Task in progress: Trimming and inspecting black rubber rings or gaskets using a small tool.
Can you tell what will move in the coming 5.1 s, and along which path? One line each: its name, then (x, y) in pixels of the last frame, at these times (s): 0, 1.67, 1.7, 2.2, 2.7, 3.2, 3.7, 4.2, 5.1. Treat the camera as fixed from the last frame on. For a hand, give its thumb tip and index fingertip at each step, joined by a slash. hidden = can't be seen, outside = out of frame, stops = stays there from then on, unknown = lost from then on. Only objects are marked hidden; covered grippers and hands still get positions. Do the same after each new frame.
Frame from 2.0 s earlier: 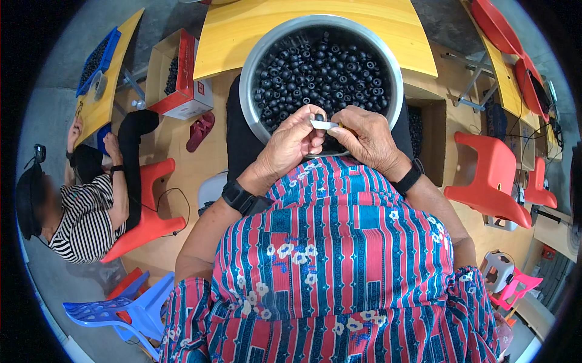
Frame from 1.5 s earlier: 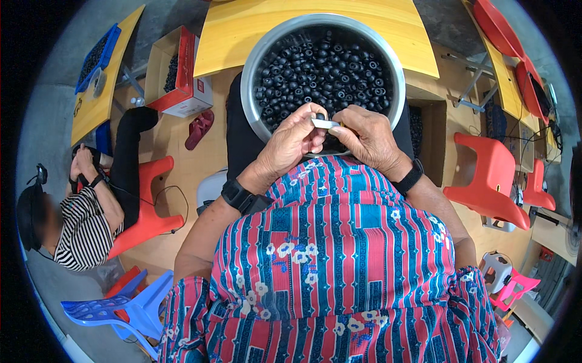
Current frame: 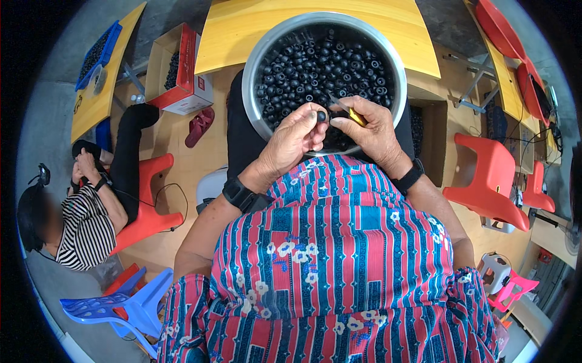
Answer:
small yellow-handled knife: (350, 113) (356, 116) (355, 116) (354, 116) (361, 108) (359, 110) (349, 117) stops
black rubber ring: hidden hidden hidden hidden hidden (306, 100) (331, 116) (336, 118) (332, 121)
left hand: (314, 113)/(325, 119) (277, 106)/(264, 82) (277, 107)/(264, 84) (299, 109)/(298, 86) (301, 112)/(299, 90) (309, 107)/(304, 92) (328, 118)/(320, 115) (330, 118)/(338, 115) (326, 112)/(332, 121)
right hand: (335, 119)/(336, 109) (344, 115)/(347, 109) (344, 116)/(346, 110) (342, 120)/(344, 110) (347, 113)/(349, 106) (345, 115)/(348, 107) (336, 124)/(332, 107) (335, 125)/(336, 108) (329, 133)/(330, 116)

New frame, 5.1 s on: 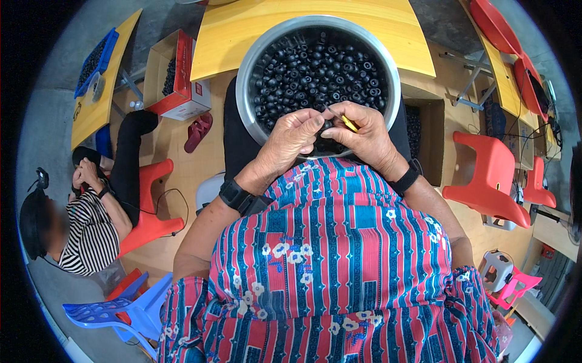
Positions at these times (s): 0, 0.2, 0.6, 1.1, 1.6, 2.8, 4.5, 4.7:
small yellow-handled knife: (343, 118) (344, 116) (339, 119) (333, 126) (333, 126) (341, 125) hidden (333, 131)
black rubber ring: (326, 124) (327, 121) (317, 118) (318, 119) (317, 121) (316, 121) (311, 125) (310, 125)
left hand: (320, 115)/(326, 123) (318, 117)/(330, 122) (309, 111)/(321, 120) (312, 116)/(323, 124) (313, 119)/(323, 126) (313, 117)/(323, 119) (308, 125)/(313, 125) (307, 126)/(314, 126)
right hand: (324, 136)/(325, 119) (328, 128)/(330, 111) (335, 124)/(336, 116) (328, 134)/(330, 125) stops

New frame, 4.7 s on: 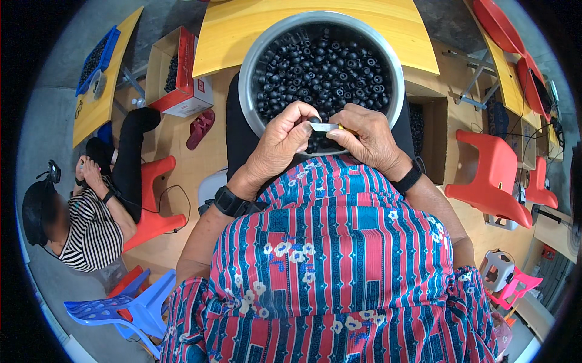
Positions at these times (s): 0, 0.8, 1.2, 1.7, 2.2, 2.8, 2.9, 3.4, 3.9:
small yellow-handled knife: (336, 128) (344, 117) (336, 127) (351, 105) (355, 104) (350, 111) (346, 113) stops
black rubber ring: (314, 122) (312, 120) (312, 118) (291, 113) hidden hidden hidden hidden hidden
black rubber ring: hidden hidden hidden hidden hidden (313, 114) (315, 114) (325, 121) (317, 118)
left hand: (311, 123)/(317, 122) (307, 119)/(316, 120) (305, 114)/(316, 113) (281, 104)/(298, 108) (305, 134)/(306, 119) (309, 119)/(310, 115) (308, 119)/(313, 117) (314, 119)/(323, 122) (309, 113)/(319, 119)
right hand: (329, 137)/(336, 126) (332, 125)/(330, 104) (323, 140)/(314, 109) (337, 113)/(337, 92) (340, 110)/(341, 93) (334, 118)/(334, 99) (331, 125)/(330, 104) (330, 130)/(327, 110) (330, 127)/(329, 110)

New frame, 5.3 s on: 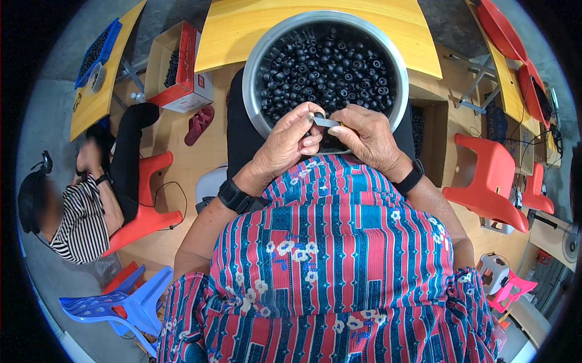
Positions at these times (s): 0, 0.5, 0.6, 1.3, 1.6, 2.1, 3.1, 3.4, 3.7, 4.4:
small yellow-handled knife: (337, 124) (351, 110) (346, 120) (336, 132) (337, 126) (337, 123) (341, 119) (334, 129) (333, 130) (355, 104)
left hand: (311, 113)/(322, 118) (310, 113)/(321, 118) (312, 112)/(323, 116) (306, 109)/(320, 111) (305, 109)/(319, 112) (307, 110)/(321, 113) (307, 109)/(321, 113) (307, 113)/(318, 111) (305, 112)/(315, 111) (295, 107)/(303, 103)
right hand: (331, 131)/(334, 124) (337, 119)/(337, 106) (329, 130)/(327, 106) (328, 140)/(319, 114) (329, 135)/(334, 122) (329, 131)/(334, 119) (330, 128)/(329, 99) (326, 138)/(316, 110) (328, 137)/(315, 111) (343, 111)/(344, 88)

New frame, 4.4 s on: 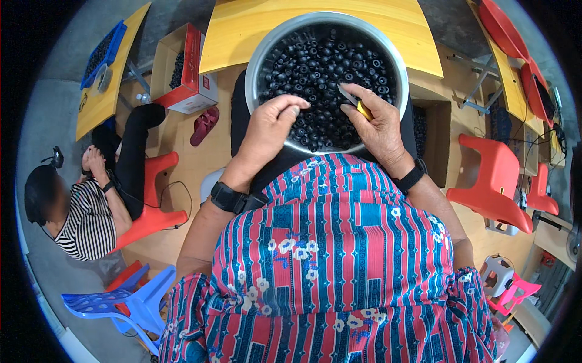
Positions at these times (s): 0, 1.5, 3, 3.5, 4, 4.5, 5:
small yellow-handled knife: (356, 103) (352, 107) (354, 110) (347, 115) (350, 111) (339, 123) (339, 123)
black rubber ring: hidden hidden (333, 118) (331, 121) (321, 112) stops
left hand: (297, 106)/(305, 103) (296, 127)/(299, 117) (329, 122)/(330, 114) (324, 116)/(333, 120) (311, 108)/(322, 110) stops
right hand: (345, 110)/(345, 88) (342, 114)/(341, 95) (334, 124)/(339, 116) (329, 129)/(329, 112) (338, 124)/(339, 109) (334, 131)/(337, 120) (332, 130)/(336, 119)

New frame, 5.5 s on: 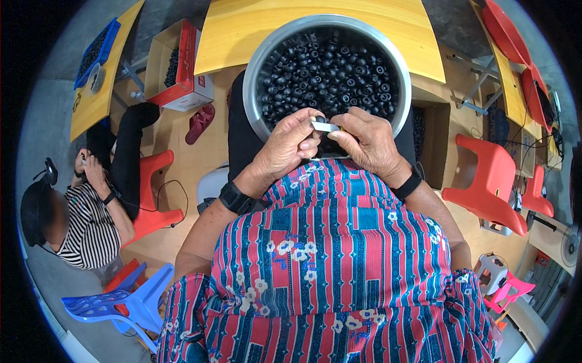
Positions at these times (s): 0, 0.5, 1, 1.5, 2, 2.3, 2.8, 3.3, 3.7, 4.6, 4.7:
small yellow-handled knife: (337, 129) (336, 129) (336, 130) (336, 131) (345, 115) (341, 135) (341, 131) (340, 132) (342, 128) (356, 104) (356, 104)
black rubber ring: (320, 120) (318, 121) (316, 121) (318, 124) (316, 125) (317, 124) (318, 123) (319, 125) (320, 130) (289, 110) (289, 110)
left hand: (312, 117)/(323, 119) (310, 118)/(320, 120) (308, 118)/(318, 121) (309, 120)/(320, 124) (308, 121)/(321, 123) (308, 119)/(320, 122) (310, 121)/(321, 121) (312, 122)/(323, 124) (311, 123)/(322, 127) (288, 91)/(293, 98) (289, 87)/(296, 90)
right hand: (332, 137)/(335, 126) (331, 137)/(335, 127) (330, 138)/(335, 126) (332, 139)/(337, 129) (340, 120)/(343, 114) (334, 144)/(336, 131) (335, 139)/(339, 126) (336, 139)/(339, 127) (338, 133)/(342, 125) (355, 111)/(354, 111) (356, 111)/(354, 112)

